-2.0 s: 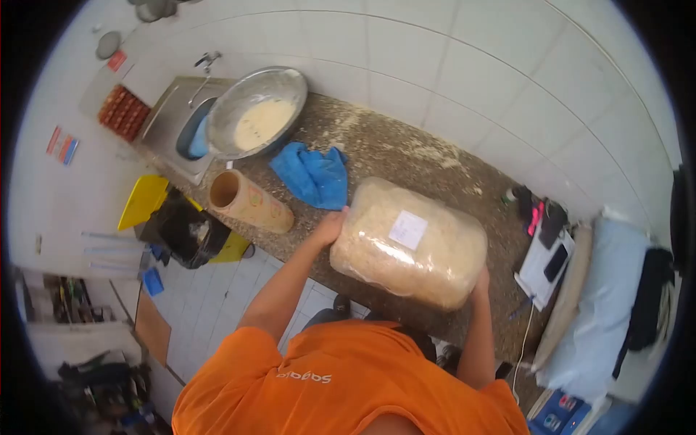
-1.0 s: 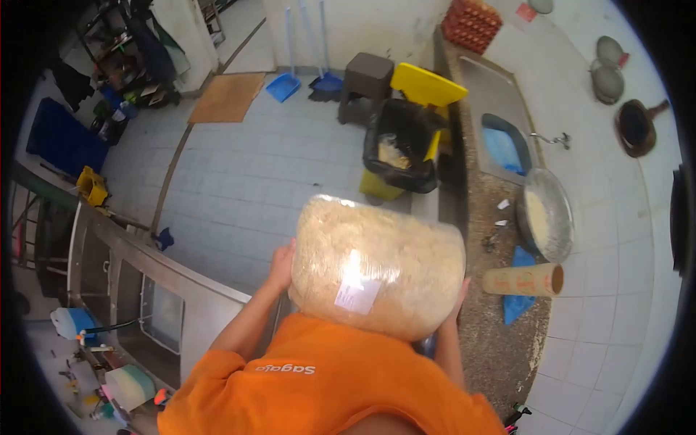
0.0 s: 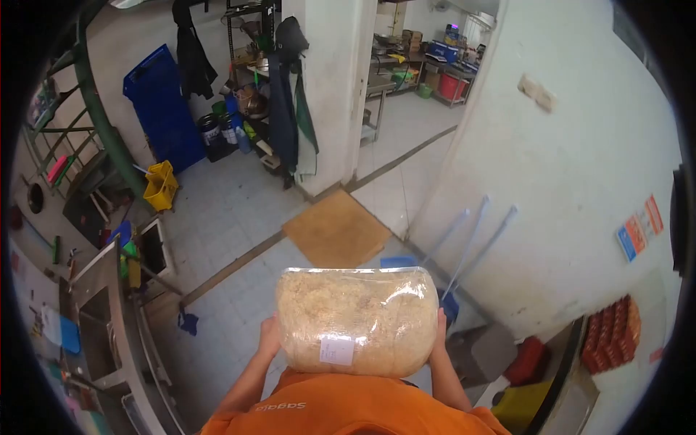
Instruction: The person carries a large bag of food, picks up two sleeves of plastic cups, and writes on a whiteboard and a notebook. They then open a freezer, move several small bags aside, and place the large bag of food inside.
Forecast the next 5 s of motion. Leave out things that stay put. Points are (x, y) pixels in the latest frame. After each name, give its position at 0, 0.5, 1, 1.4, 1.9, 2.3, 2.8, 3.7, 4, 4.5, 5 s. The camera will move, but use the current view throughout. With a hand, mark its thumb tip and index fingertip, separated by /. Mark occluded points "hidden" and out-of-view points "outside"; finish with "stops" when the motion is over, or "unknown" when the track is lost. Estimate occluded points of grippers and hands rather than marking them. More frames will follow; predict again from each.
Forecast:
large plastic-wrapped bag of food: (357, 322) (377, 179) (400, 107) (423, 88) (441, 75) (452, 70) (462, 66) (459, 68) (458, 69) (462, 65) (462, 65)
left hand: (276, 308)/(288, 322) (322, 165)/(328, 176) (362, 111)/(359, 116) (395, 85)/(395, 90) (417, 74)/(418, 80) (433, 67)/(433, 71) (446, 64)/(447, 68) (449, 65)/(448, 68) (445, 65)/(444, 67) (489, 56)/(491, 57) (504, 58)/(505, 58)
right hand: (439, 306)/(421, 308) (435, 193)/(423, 194) (438, 112)/(429, 113) (452, 101)/(446, 101) (463, 82)/(458, 84) (471, 79)/(467, 80) (478, 72)/(475, 73) (471, 73)/(468, 76) (469, 73)/(467, 77) (495, 85)/(494, 87) (507, 90)/(507, 91)

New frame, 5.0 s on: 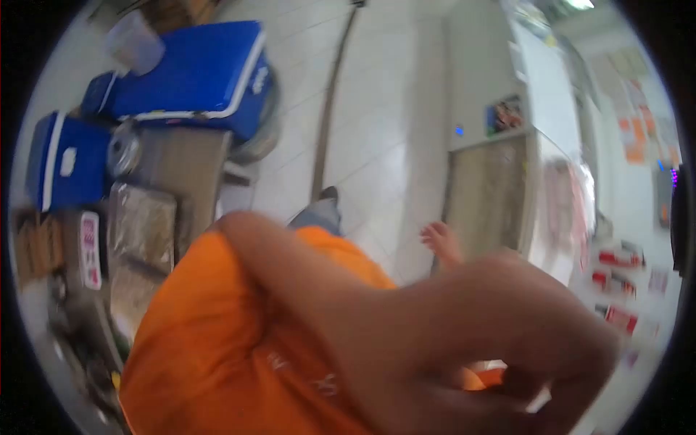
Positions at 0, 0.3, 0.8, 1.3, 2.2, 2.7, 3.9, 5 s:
sleeve of clear plastic cups: (533, 22) (533, 22) (533, 22) (533, 22) (544, 12) outside outside outside
right hand: (428, 223)/(425, 227) (451, 218)/(449, 221) (467, 100)/(464, 101) (528, 5)/(525, 10) outside/(531, 5) outside outside outside

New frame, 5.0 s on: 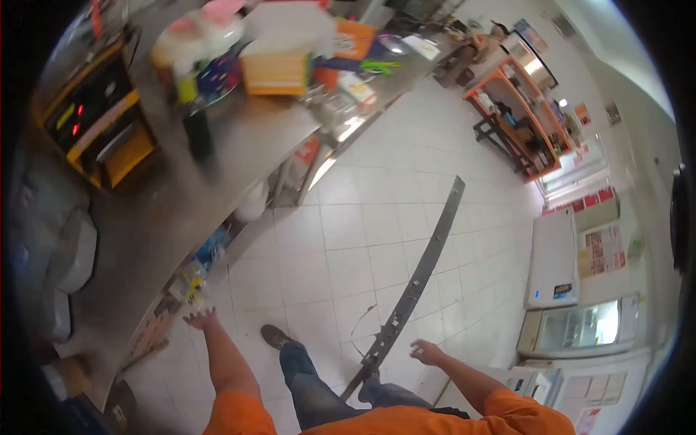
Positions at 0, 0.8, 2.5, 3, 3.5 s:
whiteboard with handwriting: (518, 420) (518, 420) (536, 414) (544, 371) (536, 280)
white marker pen: hidden hidden outside (540, 393) hidden
left hand: (181, 308)/(189, 305) (448, 369)/(444, 363) (543, 415)/(542, 412) (544, 399)/(545, 390) (553, 337)/(550, 323)
right hand: (408, 353)/(410, 344) (457, 416)/(453, 415) outside (545, 394)/(543, 394) (497, 347)/(498, 344)

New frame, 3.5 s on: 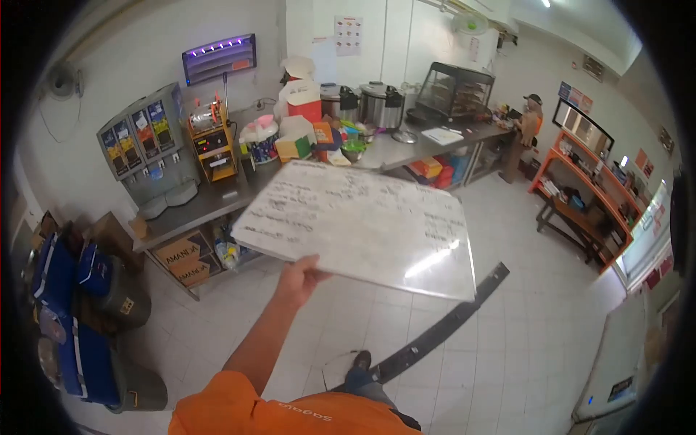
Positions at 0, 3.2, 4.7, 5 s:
whiteboard with handwriting: (359, 228) (324, 32) (324, 32) hidden
white marker pen: hidden (472, 217) (525, 137) (520, 139)
left hand: (312, 242)/(313, 229) (444, 138)/(445, 139) (524, 131)/(524, 132) (517, 138)/(517, 139)
right hand: (453, 423)/(460, 423) (470, 219)/(469, 222) (530, 142)/(530, 143) (525, 139)/(525, 141)

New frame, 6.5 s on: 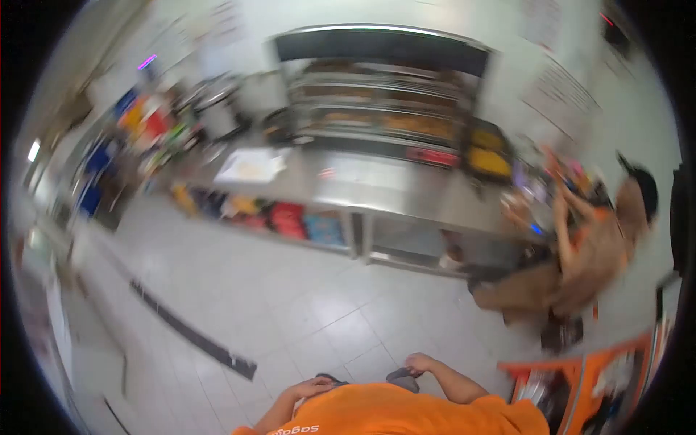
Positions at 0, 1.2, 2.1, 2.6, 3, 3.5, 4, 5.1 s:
notebook with blue cover: hidden (63, 327) (63, 327) (63, 327) (63, 328) (51, 315) (45, 311) (60, 309)
blue ballpoint pen: hidden hidden (60, 321) (60, 321) (60, 322) (56, 312) (50, 308) (57, 309)
left hand: (328, 381)/(330, 376) (204, 402)/(204, 404) (94, 330)/(96, 330) (70, 325)/(70, 326) (65, 329)/(65, 335) (52, 313)/(51, 319) (46, 304)/(44, 308) (57, 305)/(56, 310)
right hand: (405, 366)/(405, 364) (129, 272)/(131, 274) (120, 272)/(122, 271) (65, 308)/(65, 309) (59, 318)/(58, 320) (55, 311)/(56, 314) (48, 307)/(50, 311) (56, 311)/(56, 312)

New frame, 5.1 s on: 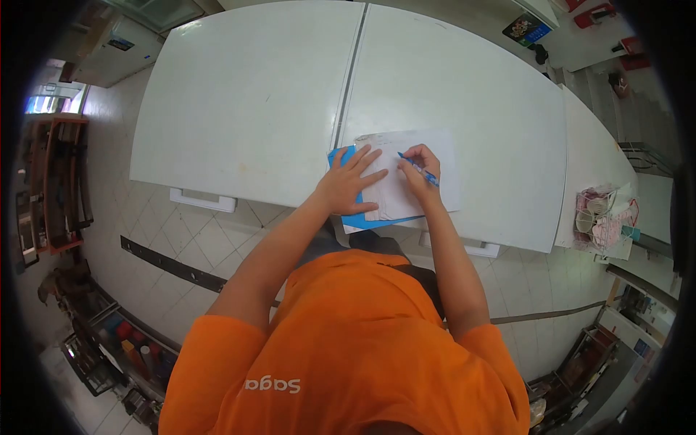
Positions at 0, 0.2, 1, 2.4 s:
blue ballpoint pen: (419, 169) (417, 152) (414, 141) (420, 139)
right hand: (402, 158)/(406, 154) (399, 143)/(403, 141) stops

